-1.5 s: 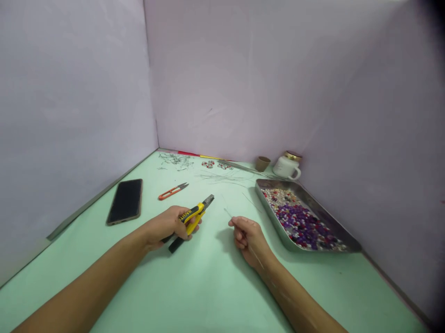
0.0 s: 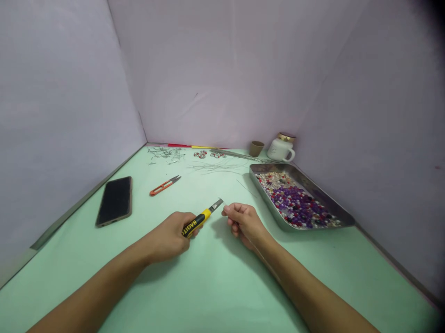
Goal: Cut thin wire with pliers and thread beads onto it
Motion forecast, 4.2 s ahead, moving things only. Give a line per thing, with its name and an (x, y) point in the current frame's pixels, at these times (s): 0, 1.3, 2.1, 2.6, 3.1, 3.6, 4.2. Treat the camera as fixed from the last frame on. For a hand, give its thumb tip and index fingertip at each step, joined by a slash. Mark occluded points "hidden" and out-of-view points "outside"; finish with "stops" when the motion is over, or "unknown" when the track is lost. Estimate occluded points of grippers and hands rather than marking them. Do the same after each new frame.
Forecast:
yellow and black pliers: (200, 220) (201, 222) (199, 218) (199, 217) (177, 196) (176, 202) (176, 202)
long thin wire: (259, 253) (262, 259) (258, 259) (254, 258) (249, 260) (220, 248) (216, 211)
left hand: (184, 244)/(194, 237) (186, 246)/(195, 239) (179, 247)/(187, 234) (180, 242)/(189, 234) (181, 208)/(177, 206) (226, 246)/(234, 238) (213, 220)/(213, 235)
right hand: (223, 207)/(225, 215) (224, 207)/(225, 214) (224, 207)/(225, 214) (223, 206)/(225, 214) (226, 202)/(228, 210) (233, 197)/(231, 203) (226, 202)/(224, 200)

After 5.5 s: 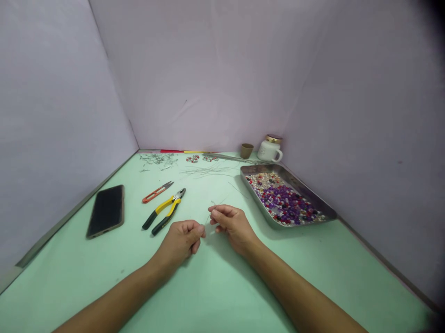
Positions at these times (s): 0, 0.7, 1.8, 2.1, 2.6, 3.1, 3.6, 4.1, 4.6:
long thin wire: (207, 221) (210, 217) (209, 225) (210, 225) (208, 226) (208, 230) (219, 247) (198, 238) (195, 226)
left hand: (205, 226)/(203, 239) (204, 225)/(204, 237) (206, 233)/(198, 245) (204, 236)/(203, 242) (208, 237)/(212, 246) (208, 247)/(207, 261) (205, 235)/(197, 248) (199, 225)/(197, 232) (189, 214)/(187, 221)
right hand: (212, 212)/(209, 210) (221, 203)/(221, 205) (218, 205)/(220, 211) (221, 203)/(222, 208) (217, 207)/(219, 212) (216, 207)/(217, 213) (210, 220)/(213, 226) (201, 228)/(200, 239) (205, 225)/(203, 234)

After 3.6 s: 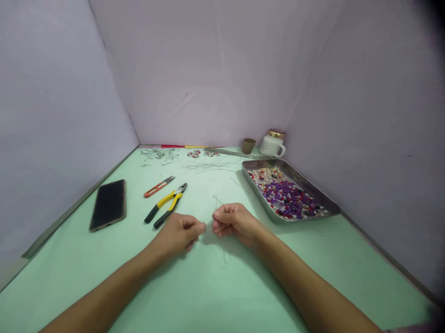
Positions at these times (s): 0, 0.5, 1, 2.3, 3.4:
long thin wire: (220, 240) (199, 231) (196, 219) (200, 234) (193, 220)
left hand: (206, 228)/(198, 241) (201, 219)/(198, 226) (190, 208)/(188, 214) (197, 214)/(197, 218) (179, 202)/(178, 205)
right hand: (211, 214)/(215, 220) (202, 222)/(201, 233) (207, 219)/(205, 228) (202, 221)/(201, 230) (207, 215)/(205, 222)

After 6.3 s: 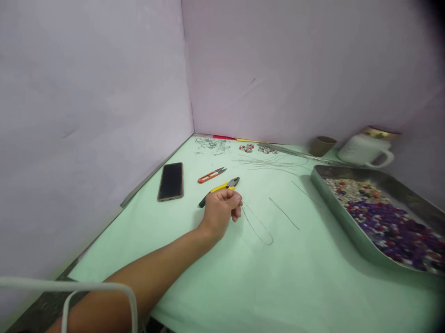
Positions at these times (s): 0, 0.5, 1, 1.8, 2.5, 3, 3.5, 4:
long thin wire: (259, 227) (249, 196) (273, 200) (267, 195) (269, 218) (270, 223) (274, 219) (273, 223)
small white bead: hidden hidden (252, 206) (259, 228) hidden hidden hidden hidden
left hand: (240, 197)/(240, 204) (225, 183)/(224, 186) unknown

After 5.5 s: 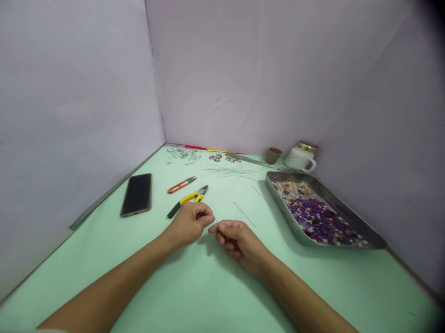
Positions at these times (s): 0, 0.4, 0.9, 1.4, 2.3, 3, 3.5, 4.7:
long thin wire: (218, 224) (221, 234) (225, 236) (229, 252) (237, 256) (235, 256) (214, 230) (221, 228)
left hand: (213, 218)/(211, 225) (214, 223)/(213, 231) (214, 218)/(218, 220) (214, 225)/(220, 232) (214, 221)/(221, 224) (214, 233)/(219, 238) (212, 224)/(211, 231) (214, 217)/(215, 223)
right hand: (218, 225)/(212, 233) (220, 228)/(215, 236) (223, 224)/(221, 229) (222, 231)/(216, 237) (227, 231)/(226, 236) (225, 238)/(225, 245) (219, 236)/(221, 247) (221, 225)/(216, 231)

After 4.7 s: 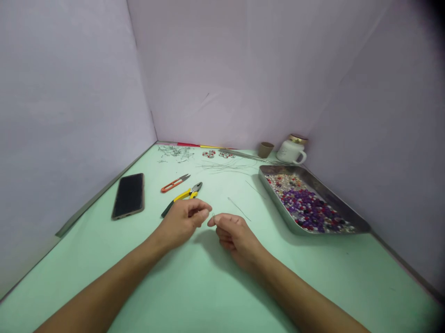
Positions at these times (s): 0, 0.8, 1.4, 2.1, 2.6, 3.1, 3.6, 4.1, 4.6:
long thin wire: (216, 224) (216, 239) (213, 242) (207, 243) (207, 248) (204, 248) (209, 248) (216, 226) (209, 224)
small white bead: hidden (215, 239) (212, 231) (209, 223) (209, 228) hidden hidden hidden hidden
left hand: (208, 214)/(209, 219) (203, 211)/(202, 217) (211, 219)/(211, 224) (207, 221)/(211, 225) (205, 224)/(208, 229) (207, 232)/(205, 242) (212, 231)/(210, 241) (211, 240)/(212, 242) (188, 241)/(190, 245)
right hand: (215, 221)/(211, 227) (216, 215)/(208, 222) (211, 222)/(212, 227) (211, 226)/(210, 231) (213, 229)/(214, 233) (214, 229)/(213, 231) (214, 223)/(214, 229) (220, 216)/(222, 223) (223, 210)/(226, 217)

